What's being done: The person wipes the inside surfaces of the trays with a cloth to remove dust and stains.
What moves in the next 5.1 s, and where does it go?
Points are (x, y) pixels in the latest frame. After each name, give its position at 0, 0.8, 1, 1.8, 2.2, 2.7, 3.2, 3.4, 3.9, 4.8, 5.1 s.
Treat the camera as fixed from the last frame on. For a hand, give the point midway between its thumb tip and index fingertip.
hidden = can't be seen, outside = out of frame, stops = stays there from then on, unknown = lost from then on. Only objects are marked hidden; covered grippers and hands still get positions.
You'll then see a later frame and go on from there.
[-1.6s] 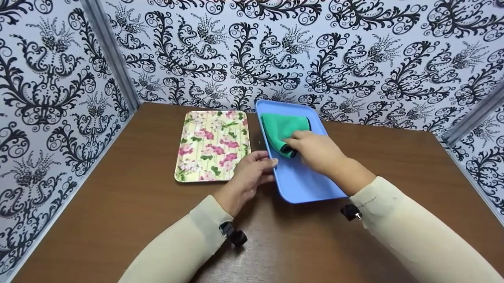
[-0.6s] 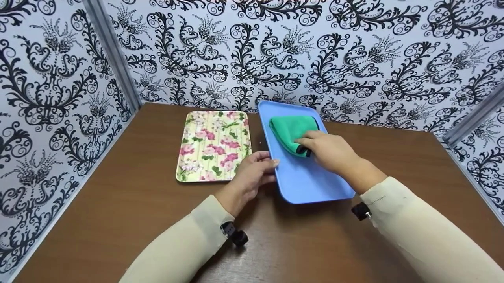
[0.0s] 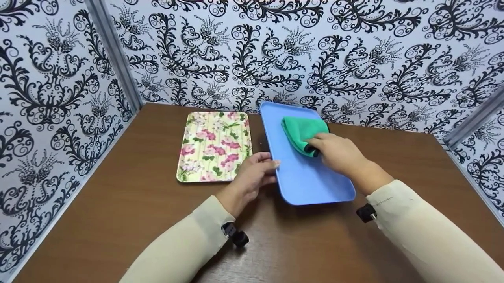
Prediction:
green cloth with black trim: (305, 134) (298, 138) (293, 139) (292, 144) (296, 143) (307, 141) (308, 145) (308, 145) (298, 145) (291, 149) (292, 149)
right hand: (313, 148) (303, 153) (300, 154) (301, 160) (306, 160) (316, 155) (316, 160) (314, 161) (304, 161) (299, 165) (304, 166)

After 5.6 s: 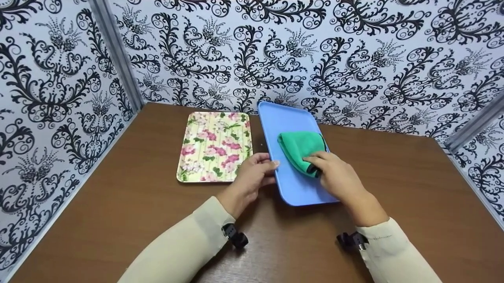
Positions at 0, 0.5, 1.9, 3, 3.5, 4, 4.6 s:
green cloth with black trim: (302, 150) (307, 151) (295, 156) (310, 155) (307, 157) (296, 158) (295, 161)
right hand: (313, 166) (316, 166) (303, 172) (320, 172) (315, 178) (303, 175) (303, 178)

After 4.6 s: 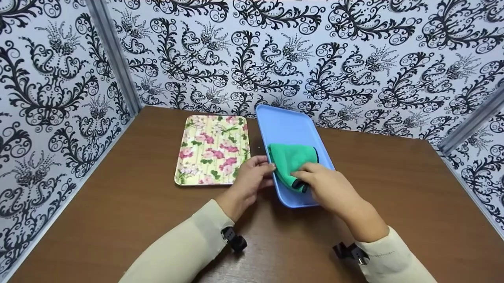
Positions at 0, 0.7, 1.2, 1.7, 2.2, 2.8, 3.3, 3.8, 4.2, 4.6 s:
green cloth with black trim: (292, 164) (303, 162) (307, 165) (297, 167) (291, 169) (298, 171) (308, 168) (304, 173) (294, 175) (295, 176)
right hand: (301, 180) (312, 178) (315, 186) (304, 188) (297, 185) (309, 189) (322, 187) (316, 193) (305, 195) (306, 196)

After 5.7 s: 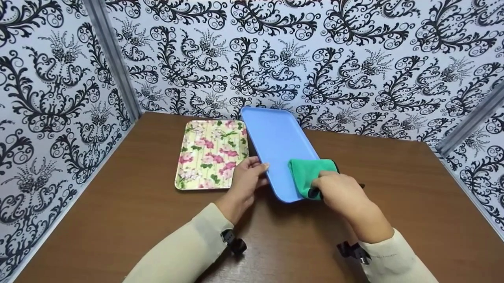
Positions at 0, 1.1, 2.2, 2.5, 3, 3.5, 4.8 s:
blue plastic tray: (283, 153) (286, 155) (297, 153) (298, 153) (297, 154) (292, 156) (293, 158)
green cloth with black trim: (313, 176) (325, 170) (371, 142) (371, 132) (375, 143) (372, 144) (373, 150)
left hand: (268, 164) (268, 164) (269, 156) (270, 154) (269, 153) (255, 161) (259, 157)
right hand: (324, 194) (337, 183) (387, 143) (388, 140) (387, 141) (383, 141) (383, 147)

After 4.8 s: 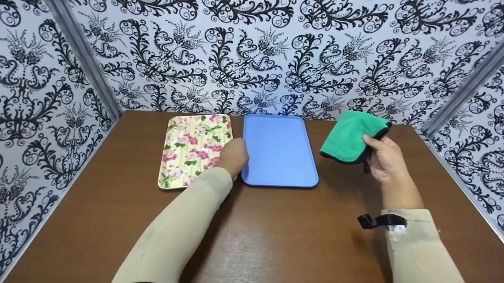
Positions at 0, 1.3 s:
green cloth with black trim: (355, 138) (339, 153)
right hand: (365, 134) (346, 167)

